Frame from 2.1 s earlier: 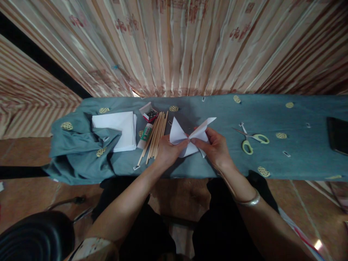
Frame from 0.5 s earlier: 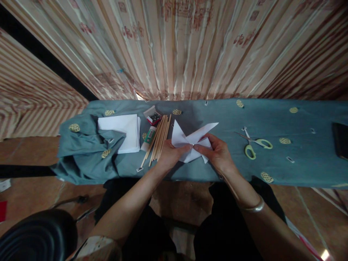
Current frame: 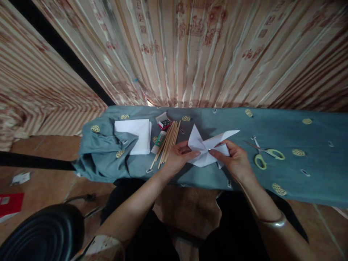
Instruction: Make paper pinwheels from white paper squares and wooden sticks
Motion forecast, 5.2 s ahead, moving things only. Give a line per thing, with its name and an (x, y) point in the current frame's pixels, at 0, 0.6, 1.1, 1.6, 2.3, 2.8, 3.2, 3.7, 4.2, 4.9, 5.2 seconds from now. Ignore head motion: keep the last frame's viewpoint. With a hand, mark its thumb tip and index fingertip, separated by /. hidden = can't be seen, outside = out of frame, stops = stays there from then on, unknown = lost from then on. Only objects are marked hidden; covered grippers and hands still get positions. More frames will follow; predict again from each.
white paper pinwheel: (208, 149) (217, 149) (224, 154) (227, 155) (230, 158) (243, 167) (250, 171) (237, 182) (237, 172) (250, 171) (252, 170)
wooden stick: hidden hidden hidden (179, 136) (210, 148) (215, 156) (216, 157) (201, 141) (220, 155) (228, 156) (232, 156)
left hand: (203, 154)/(199, 145) (174, 147)/(177, 143) (178, 139)/(180, 133) (178, 137)/(181, 135) (208, 153)/(208, 156) (210, 163)/(212, 159) (210, 164)/(211, 160) (207, 144)/(202, 141) (224, 158)/(215, 157) (220, 161)/(216, 160) (221, 162)/(216, 160)
right hand: (209, 152)/(213, 147) (218, 152)/(222, 147) (225, 156)/(228, 151) (229, 158)/(230, 151) (241, 159)/(243, 147) (248, 165)/(252, 150) (250, 167)/(260, 148) (238, 176)/(238, 158) (245, 170)/(247, 152) (254, 168)/(260, 152) (254, 168)/(271, 148)

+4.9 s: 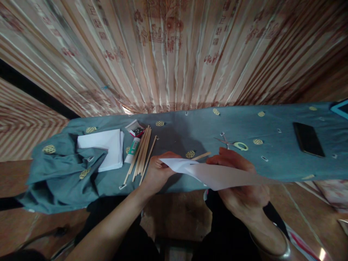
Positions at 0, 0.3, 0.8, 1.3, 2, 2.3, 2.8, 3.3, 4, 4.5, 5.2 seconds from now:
left hand: (186, 166)/(183, 166) (187, 167)/(184, 165) (186, 168)/(182, 167) (183, 167)/(179, 167) (182, 167)/(177, 170) (182, 166)/(177, 170) (180, 168)/(177, 170) (178, 168)/(178, 170) (180, 169)/(178, 170) (178, 169)/(178, 170) (182, 169)/(178, 171)
right hand: (213, 169)/(212, 154) (214, 169)/(219, 149) (214, 169)/(213, 156) (210, 174)/(215, 152) (211, 173)/(209, 155) (212, 172)/(209, 156) (211, 173)/(207, 155) (212, 172)/(204, 161) stops

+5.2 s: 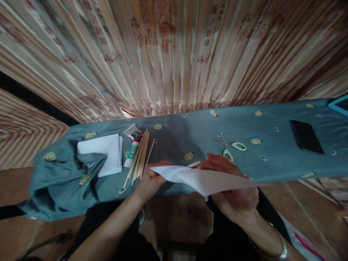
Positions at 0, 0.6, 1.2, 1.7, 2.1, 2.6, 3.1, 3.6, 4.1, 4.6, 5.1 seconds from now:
white paper pinwheel: (200, 178) (196, 175) (196, 161) (189, 173) (189, 179) (203, 189) (204, 185) (209, 183) stops
wooden stick: (190, 165) (163, 160) (158, 145) (164, 151) (186, 160) (183, 168) (188, 166) (193, 164) (197, 162) stops
left hand: (179, 172)/(176, 174) (166, 154)/(167, 152) (155, 142)/(157, 134) (166, 143)/(166, 143) (188, 164)/(187, 166) (195, 181)/(192, 168) (189, 173)/(189, 172) (190, 176)/(190, 174) (184, 174)/(182, 181) (186, 175)/(181, 180) (183, 176)/(178, 179)
right hand: (209, 173)/(201, 164) (204, 171)/(200, 157) (197, 162)/(202, 149) (197, 171)/(195, 160) (200, 173)/(193, 164) (198, 179)/(196, 166) (206, 177)/(207, 165) (212, 175)/(210, 162) (211, 178)/(218, 162) stops

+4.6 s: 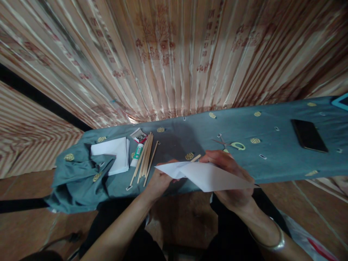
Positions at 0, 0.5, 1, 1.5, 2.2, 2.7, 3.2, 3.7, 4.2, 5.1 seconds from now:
white paper pinwheel: (201, 175) (200, 175) (198, 176) (198, 176) (200, 176) (202, 172) (185, 161) (181, 166) (175, 181) (178, 180)
wooden stick: (194, 159) (194, 160) (193, 160) (193, 161) (193, 161) (181, 165) (172, 169) (172, 180) (175, 200) (182, 214)
left hand: (183, 170)/(180, 175) (181, 170)/(178, 174) (179, 171)/(175, 178) (179, 172)/(176, 177) (180, 172)/(179, 178) (171, 170)/(179, 167) (172, 168)/(176, 171) (174, 182)/(176, 185) (178, 198)/(179, 200) (184, 195)/(188, 198)
right hand: (204, 171)/(207, 154) (203, 171)/(206, 155) (201, 172)/(205, 154) (200, 172)/(203, 155) (202, 172)/(204, 155) (215, 159)/(200, 153) (187, 159)/(190, 152) (179, 167)/(181, 161) (179, 178)/(178, 173) (181, 176)/(178, 172)

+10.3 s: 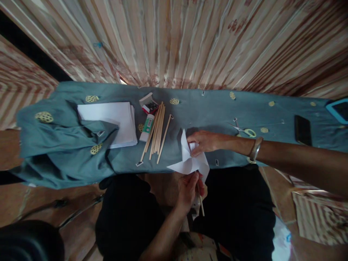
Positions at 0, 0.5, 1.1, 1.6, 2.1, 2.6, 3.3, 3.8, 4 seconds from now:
white paper pinwheel: (191, 158) (191, 157) (199, 144) (200, 101) (191, 100) (196, 97) (201, 101) (209, 106) (211, 106)
wooden stick: (198, 189) (199, 192) (203, 188) (201, 139) (193, 134) (196, 129) (199, 133) (202, 136) (203, 141)
left hand: (201, 171)/(203, 179) (202, 174)/(203, 179) (211, 170)/(207, 172) (211, 122)/(204, 129) (202, 118)/(199, 128) (203, 125)/(198, 129) (208, 135)/(198, 134) (210, 140)/(203, 137) (211, 140)/(204, 138)
right hand: (193, 154)/(192, 154) (194, 156)/(192, 151) (225, 131)/(221, 122) (205, 155)/(196, 160) (192, 153)/(191, 160) (194, 148)/(192, 154) (217, 125)/(210, 123) (220, 123)/(215, 123) (215, 127)/(210, 125)

